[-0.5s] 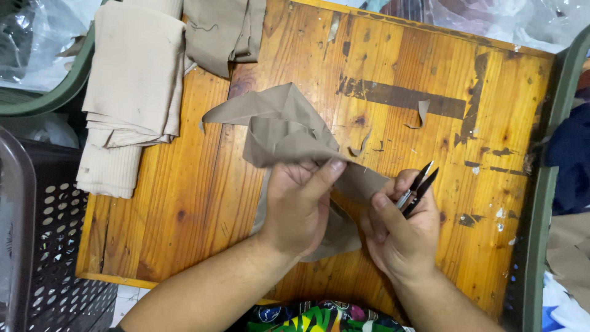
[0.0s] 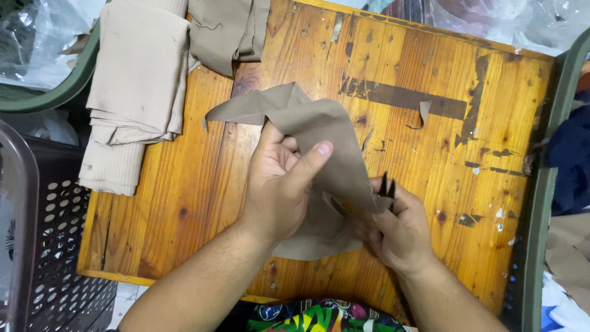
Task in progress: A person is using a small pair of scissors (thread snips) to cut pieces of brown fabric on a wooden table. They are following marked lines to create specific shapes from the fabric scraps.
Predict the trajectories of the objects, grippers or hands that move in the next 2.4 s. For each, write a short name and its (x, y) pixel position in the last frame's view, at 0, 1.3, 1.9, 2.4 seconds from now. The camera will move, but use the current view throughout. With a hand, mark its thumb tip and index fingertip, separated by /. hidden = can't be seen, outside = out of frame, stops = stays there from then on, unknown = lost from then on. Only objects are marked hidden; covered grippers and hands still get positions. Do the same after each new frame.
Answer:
black thread snips: (386, 195) (431, 184) (380, 197) (379, 198)
left hand: (325, 148)/(315, 114) (355, 176)/(370, 163) (353, 177)/(343, 134) (368, 194)/(368, 155)
right hand: (365, 202)/(359, 188) (375, 186)/(411, 188) (391, 197)/(361, 197) (391, 200)/(364, 211)

